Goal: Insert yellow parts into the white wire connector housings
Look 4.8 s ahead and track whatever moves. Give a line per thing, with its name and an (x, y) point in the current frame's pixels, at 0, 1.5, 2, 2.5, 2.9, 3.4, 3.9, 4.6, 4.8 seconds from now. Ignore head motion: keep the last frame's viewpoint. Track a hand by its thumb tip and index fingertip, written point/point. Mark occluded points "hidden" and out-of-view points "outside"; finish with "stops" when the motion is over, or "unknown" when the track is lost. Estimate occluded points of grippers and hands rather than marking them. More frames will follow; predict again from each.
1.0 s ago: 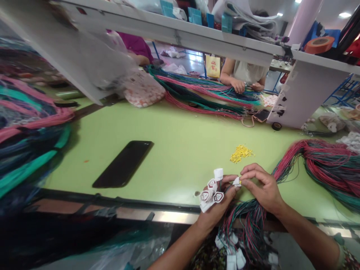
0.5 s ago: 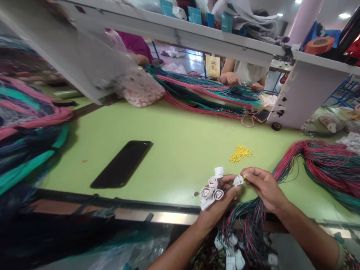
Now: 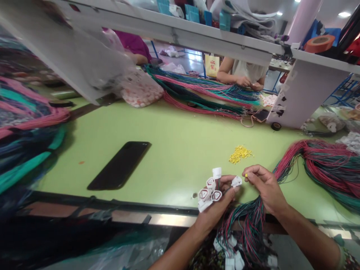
bunch of white wire connectors: (210, 191) (209, 182) (208, 182) (207, 181) (208, 182) (207, 182) (206, 188) (206, 190) (207, 191)
small yellow insert: (246, 175) hidden hidden hidden hidden hidden (241, 184) stops
right hand: (246, 174)/(245, 176) (241, 181)/(239, 182) (242, 181)/(239, 181) (242, 180)/(238, 179) (242, 181)/(238, 181) (243, 181)/(237, 181) (242, 185)/(240, 184) (240, 184)/(242, 181) (239, 184)/(241, 181)

